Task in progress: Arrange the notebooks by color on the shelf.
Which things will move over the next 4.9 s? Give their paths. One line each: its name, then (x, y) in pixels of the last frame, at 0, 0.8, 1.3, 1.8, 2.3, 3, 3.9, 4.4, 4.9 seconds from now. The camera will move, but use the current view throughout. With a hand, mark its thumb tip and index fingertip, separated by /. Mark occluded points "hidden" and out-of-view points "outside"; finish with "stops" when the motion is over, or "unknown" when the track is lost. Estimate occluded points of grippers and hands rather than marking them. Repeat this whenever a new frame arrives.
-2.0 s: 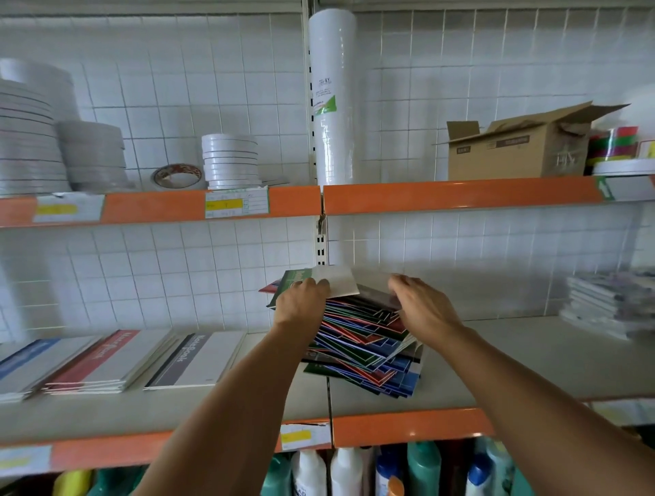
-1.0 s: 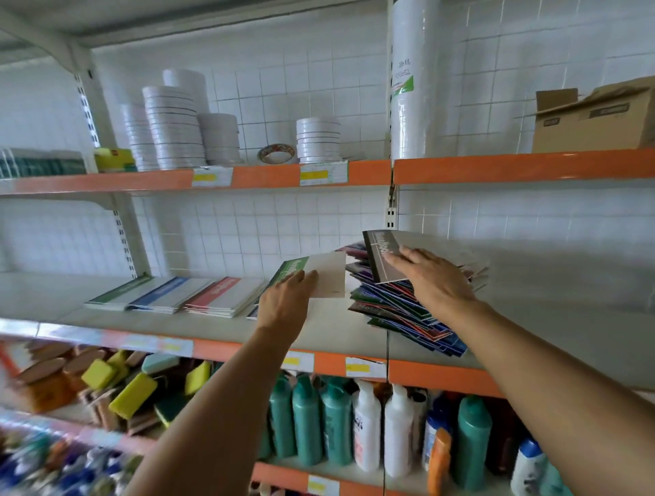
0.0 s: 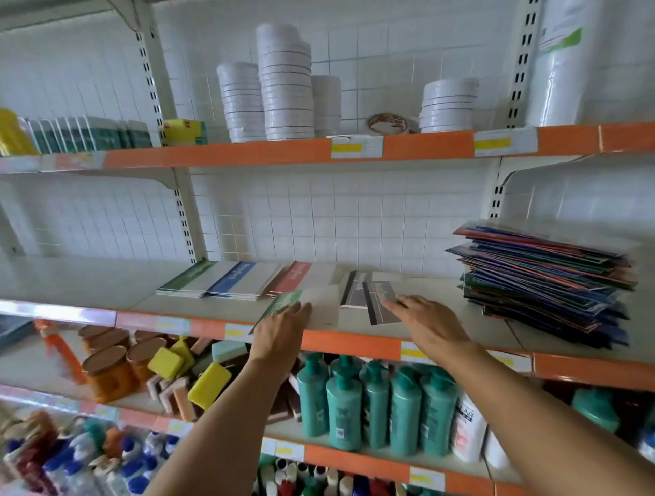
green-striped notebook: (302, 307) (303, 286) (280, 281) (242, 275) (196, 279) (207, 283) (212, 276) stops
gray-striped notebook: (401, 302) (376, 288) stops
left hand: (293, 318)/(308, 291) (299, 285)/(311, 269) (273, 275)/(282, 263) (219, 279)/(233, 283) (173, 282)/(190, 270) (187, 297)/(195, 278) (205, 280)/(213, 275) (262, 305)/(270, 301) (354, 351)/(357, 343)
right hand: (412, 309)/(381, 287) (377, 300)/(364, 288) (347, 299)/(353, 283) (300, 290)/(309, 280) (254, 287)/(263, 278) (225, 290)/(238, 285) (240, 290)/(251, 286) (301, 328)/(319, 318) (426, 406)/(450, 388)

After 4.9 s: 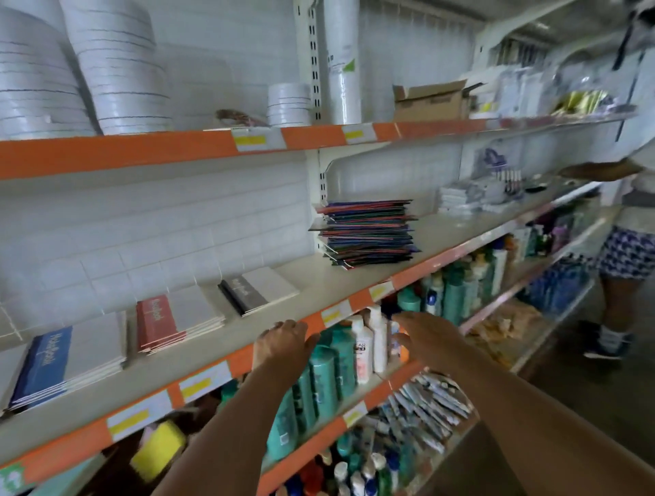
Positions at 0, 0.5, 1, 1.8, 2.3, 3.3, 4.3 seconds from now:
gray-striped notebook: (365, 200) (365, 200) (365, 200) (372, 196) (363, 195) (356, 204) (299, 280)
blue-striped notebook: hidden hidden hidden (409, 189) (401, 190) (416, 189) (375, 208)
left hand: (313, 333)/(303, 329) (376, 272)/(363, 270) (393, 214)/(383, 205) (400, 207)/(393, 197) (378, 195)/(374, 187) (375, 209)/(371, 193) (323, 281)/(313, 258)
right hand: (390, 331)/(390, 313) (449, 280)/(446, 268) (444, 233)/(439, 221) (431, 204)/(414, 188) (401, 210)/(392, 184) (413, 199)/(400, 192) (379, 221)/(350, 205)

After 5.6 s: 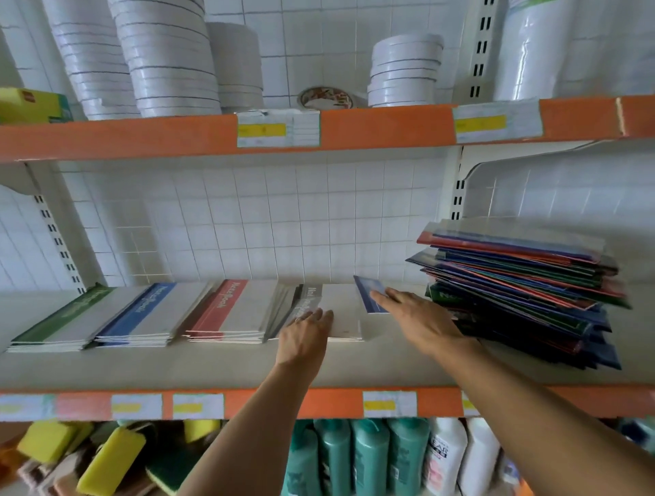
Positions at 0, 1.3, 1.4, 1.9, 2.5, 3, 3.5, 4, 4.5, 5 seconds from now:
blue-striped notebook: (394, 296) (330, 305) (315, 309) (185, 311) (143, 306) (154, 308) (160, 310) stops
left hand: (320, 324)/(328, 308) (241, 345)/(228, 339) (225, 348)/(212, 343) (82, 373)/(76, 368) (73, 326)/(71, 329) (85, 312)/(89, 312) (101, 311)/(107, 311) (161, 334)/(166, 331) (292, 407)/(290, 391) (448, 355)/(432, 340)
right hand: (411, 309)/(369, 282) (340, 321)/(302, 295) (327, 323)/(287, 298) (169, 326)/(144, 303) (133, 312)/(103, 288) (120, 326)/(116, 306) (112, 336)/(128, 303) (191, 356)/(216, 335) (365, 465)/(384, 429) (570, 436)/(586, 418)

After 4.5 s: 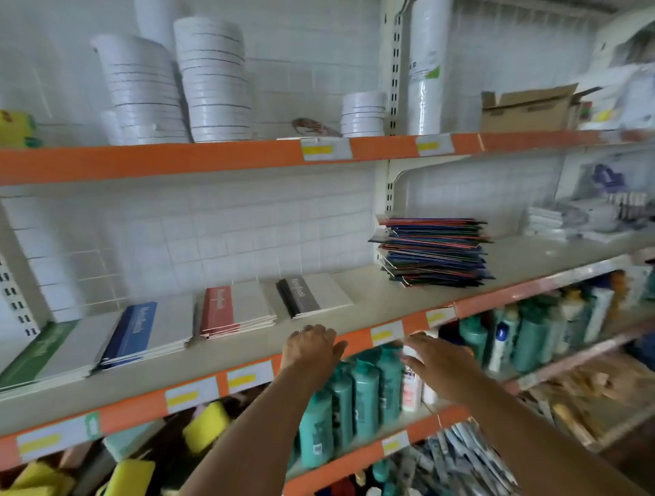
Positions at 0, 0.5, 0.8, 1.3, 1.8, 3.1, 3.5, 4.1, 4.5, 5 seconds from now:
blue-striped notebook: (432, 216) (432, 216) (432, 216) (432, 216) (430, 213) (415, 223) (381, 258) (298, 318) (283, 318) (221, 325)
red-striped notebook: hidden hidden hidden hidden (460, 219) (474, 211) (460, 216) (388, 269) (372, 272) (318, 278)
left hand: (343, 338)/(330, 336) (425, 281)/(409, 280) (445, 240)/(432, 237) (484, 219)/(469, 206) (458, 233)/(454, 209) (435, 229)/(434, 207) (411, 259)/(404, 238) (320, 324)/(314, 296) (300, 323)/(297, 294) (234, 328)/(235, 303)
right hand: (400, 354)/(399, 336) (489, 301)/(492, 295) (501, 260)/(504, 264) (494, 225)/(486, 206) (490, 229)/(468, 204) (506, 217)/(483, 192) (490, 225)/(462, 204) (419, 275)/(382, 257) (401, 279)/(363, 261) (342, 282)/(306, 266)

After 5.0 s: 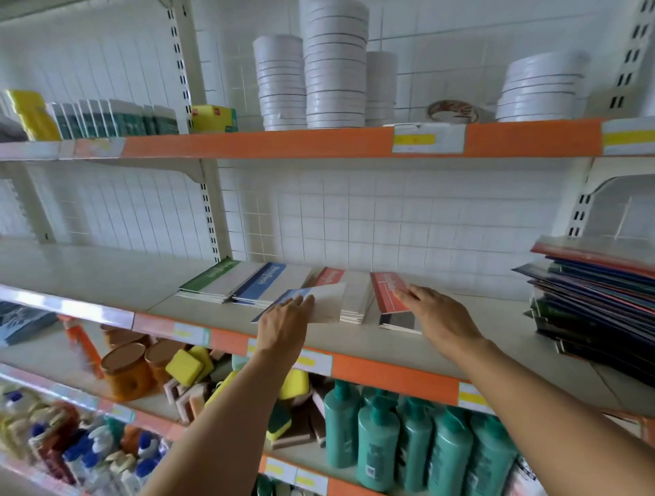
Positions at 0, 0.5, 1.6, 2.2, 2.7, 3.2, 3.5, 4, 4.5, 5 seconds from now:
blue-striped notebook: (305, 304) (261, 284) (274, 282) stops
red-striped notebook: (409, 294) (331, 288) stops
red-striped notebook: (599, 252) (599, 252) (599, 252) (599, 252) (599, 252) (599, 252) (599, 252) (599, 252) (599, 252) (616, 255)
left hand: (298, 311)/(311, 288) (239, 334)/(252, 313) (276, 295)/(277, 278) (288, 294)/(291, 290) (366, 326)/(367, 319) (520, 392)/(507, 373) (609, 376)/(585, 356) outside outside outside
right hand: (433, 309)/(394, 275) (329, 303)/(310, 280) (309, 303)/(316, 284) (320, 311)/(338, 291) (423, 361)/(448, 336) outside outside outside outside outside

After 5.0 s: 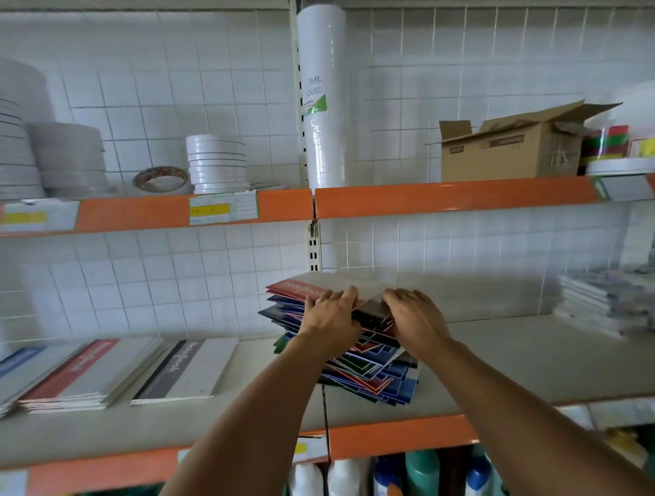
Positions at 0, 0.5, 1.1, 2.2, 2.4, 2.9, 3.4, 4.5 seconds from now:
red-striped notebook: (322, 287) (314, 294) (280, 307) (41, 396) (49, 391) (77, 383) (91, 374) (93, 371)
gray-striped notebook: (377, 305) (379, 307) (366, 300) (154, 369) (169, 377) (184, 365) (176, 367) (183, 366)
left hand: (353, 324)/(355, 303) (324, 313)/(333, 287) (286, 325)/(300, 291) outside/(45, 426) (10, 433)/(54, 425) (46, 408)/(85, 404) (77, 406)/(101, 382) (176, 397)/(185, 375)
right hand: (398, 314)/(381, 293) (392, 316)/(382, 307) (408, 311)/(365, 278) (192, 386)/(153, 348) (192, 392)/(170, 360) (197, 389)/(185, 367) (168, 396)/(174, 367) (240, 411)/(261, 373)

